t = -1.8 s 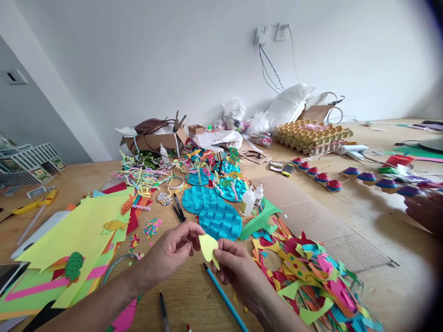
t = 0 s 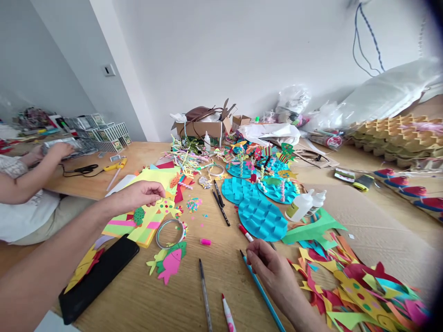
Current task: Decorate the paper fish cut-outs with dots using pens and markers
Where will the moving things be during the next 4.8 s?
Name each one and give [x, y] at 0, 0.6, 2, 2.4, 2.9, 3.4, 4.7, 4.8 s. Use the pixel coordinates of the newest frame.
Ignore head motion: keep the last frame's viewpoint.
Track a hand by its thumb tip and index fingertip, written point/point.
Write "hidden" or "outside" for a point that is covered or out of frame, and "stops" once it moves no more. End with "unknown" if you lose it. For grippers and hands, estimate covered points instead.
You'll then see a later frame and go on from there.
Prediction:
yellow paper fish with red dots: [159, 207] [143, 202] hidden [167, 176] stops
pink paper fish: [171, 265] [171, 265] [171, 265] [171, 265] [171, 265] [171, 265] [164, 201] [163, 196]
left hand: [168, 199]/[162, 201] [151, 191]/[152, 190] unknown
right hand: [246, 250]/[248, 260] [244, 253]/[247, 262] [246, 254]/[244, 263] [246, 253]/[245, 262] [246, 256]/[244, 265] [243, 258]/[242, 268] stops

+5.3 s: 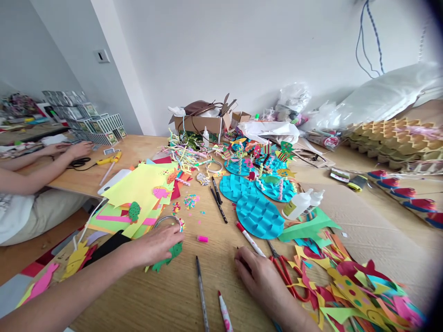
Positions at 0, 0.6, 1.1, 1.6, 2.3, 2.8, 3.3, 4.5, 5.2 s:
green paper fish: [174, 250] [171, 248] [171, 243] [170, 240] [168, 238] [157, 186] [157, 192] stops
green paper fish: [163, 261] [163, 261] [167, 256] [168, 273] stops
slim yellow paper fish: [153, 255] [153, 255] [153, 255] [153, 255] [153, 255] [153, 255] [153, 255] [153, 255] [166, 244]
left hand: [168, 257]/[178, 248] [181, 248]/[179, 243] [183, 235]/[184, 229] [175, 258]/[185, 252] [176, 226]/[176, 222] [163, 175]/[163, 173] [166, 190]/[167, 186] [173, 248]/[177, 240] [175, 249]/[178, 242]

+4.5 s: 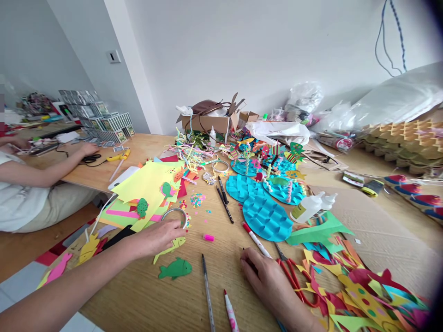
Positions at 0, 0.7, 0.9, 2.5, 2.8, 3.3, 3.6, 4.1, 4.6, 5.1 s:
slim yellow paper fish: [170, 246] [175, 241] [176, 242] hidden [197, 228] [218, 248] [216, 257] [172, 262] [155, 261] [152, 259]
yellow paper fish with drawn eye and gill: hidden [162, 252] [162, 252] [209, 271] [183, 273] [182, 277] [182, 277] [182, 277] [182, 277] [177, 274]
right hand: [244, 259]/[243, 269] [244, 259]/[242, 268] [244, 259]/[242, 269] [227, 280]/[218, 285] [199, 278]/[194, 277] [225, 247]/[224, 231] [224, 256]/[218, 257] [196, 270]/[190, 262] [189, 280]/[188, 262] [190, 273]/[184, 263]

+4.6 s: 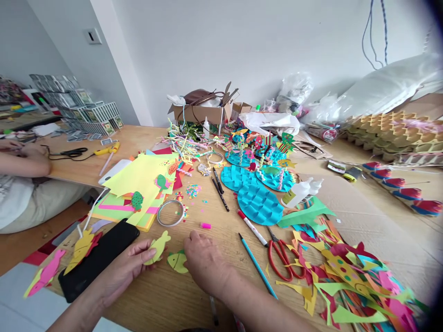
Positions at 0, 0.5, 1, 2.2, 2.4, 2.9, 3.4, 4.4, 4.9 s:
green paper fish: [182, 253] [183, 252] [189, 240] [232, 251] [229, 250] [223, 249] [237, 251] stops
slim yellow paper fish: [158, 247] [155, 245] [170, 241] [213, 230] [219, 233] [206, 227] [207, 227] [213, 232] [220, 231]
yellow paper fish with drawn eye and gill: [178, 263] [177, 261] [179, 249] [164, 181] stops
clear black ballpoint pen: [213, 310] [213, 310] [213, 310] [213, 310] [213, 310] [213, 310] [218, 286] [301, 265] [284, 248]
white and pink marker: [240, 325] [240, 325] [240, 325] [240, 325] [240, 325] [240, 325] [240, 325] [240, 325] [249, 320]
left hand: [160, 249]/[159, 254] [158, 247]/[163, 245] [173, 247]/[171, 253] [210, 232]/[208, 228] [216, 234]/[214, 229] [205, 232]/[206, 225] [204, 231]/[206, 224] [195, 229]/[209, 224] [240, 305]/[241, 307]
right hand: [189, 265]/[187, 250] [189, 259]/[183, 251] [183, 249]/[189, 250] [236, 249]/[231, 252] [235, 251]/[230, 252] [226, 250]/[223, 248] [206, 272]/[207, 270] [275, 256]/[270, 261] [265, 275]/[260, 275]

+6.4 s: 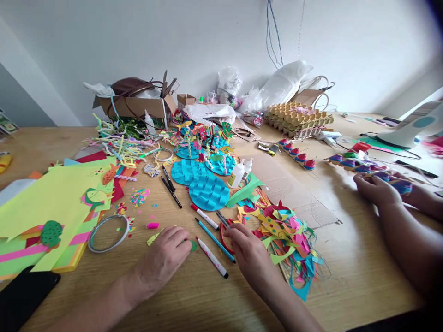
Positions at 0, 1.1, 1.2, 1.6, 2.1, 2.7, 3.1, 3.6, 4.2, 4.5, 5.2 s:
green paper fish: [192, 245] [192, 245] [192, 245] [181, 254] [177, 248] [175, 248] [178, 239] [177, 232] stops
slim yellow paper fish: [154, 239] [165, 236] [163, 237] [155, 247] [140, 271] [165, 278] [167, 281] [169, 286] [169, 286] [169, 286] [165, 277]
clear black ballpoint pen: [225, 224] [212, 229] [202, 239] [192, 237] [183, 226] [173, 221] [181, 219] [193, 203] [237, 259] [216, 235] [203, 287]
white and pink marker: [212, 257] [208, 238] stops
blue marker pen: [215, 241] [209, 239] [208, 247] stops
left hand: [186, 242]/[187, 252] [162, 262]/[175, 240] [160, 261]/[169, 238] [152, 269]/[163, 245] [139, 297]/[152, 269] [159, 307]/[175, 276] [170, 282]/[185, 260] [164, 246]/[176, 233] [162, 267]/[175, 262] [170, 259]/[182, 255] [157, 306]/[167, 276]
right hand: [234, 237]/[220, 240] [216, 245]/[211, 243] [208, 256]/[201, 257] [198, 250]/[193, 251] [191, 242]/[188, 244] [182, 234]/[178, 235] [188, 234]/[187, 237] [197, 218]/[185, 212] [219, 259]/[214, 242] [234, 235]/[228, 245] [187, 283]/[179, 281]

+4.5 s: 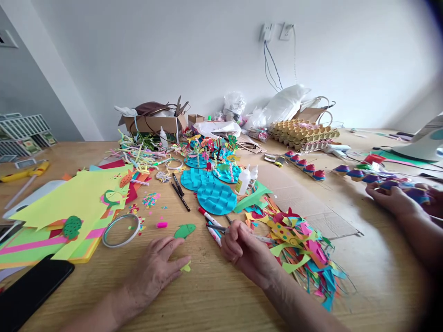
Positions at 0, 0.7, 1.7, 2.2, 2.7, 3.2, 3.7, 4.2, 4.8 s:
slim yellow paper fish: [186, 267] [173, 266] [173, 270] [178, 269] [183, 268] [195, 262] [192, 255] [190, 249] [190, 249]
clear black ballpoint pen: [223, 229] [209, 288] [198, 267] [197, 266] [200, 262] [208, 257] [224, 272] [222, 283] [220, 284]
left hand: [177, 261]/[189, 258] [161, 307]/[174, 273] [161, 270]/[170, 267] [167, 269]/[176, 268] [175, 267]/[186, 267] [182, 270]/[193, 276] [180, 270]/[192, 273] [180, 270]/[191, 274] [180, 270]/[189, 276]
right hand: [240, 225]/[235, 240] [193, 280]/[185, 279] [194, 267]/[184, 259] [197, 268]/[183, 256] [200, 258]/[190, 252] [211, 247]/[200, 244] [204, 265]/[202, 265] [204, 271]/[201, 274] [202, 271]/[198, 275]

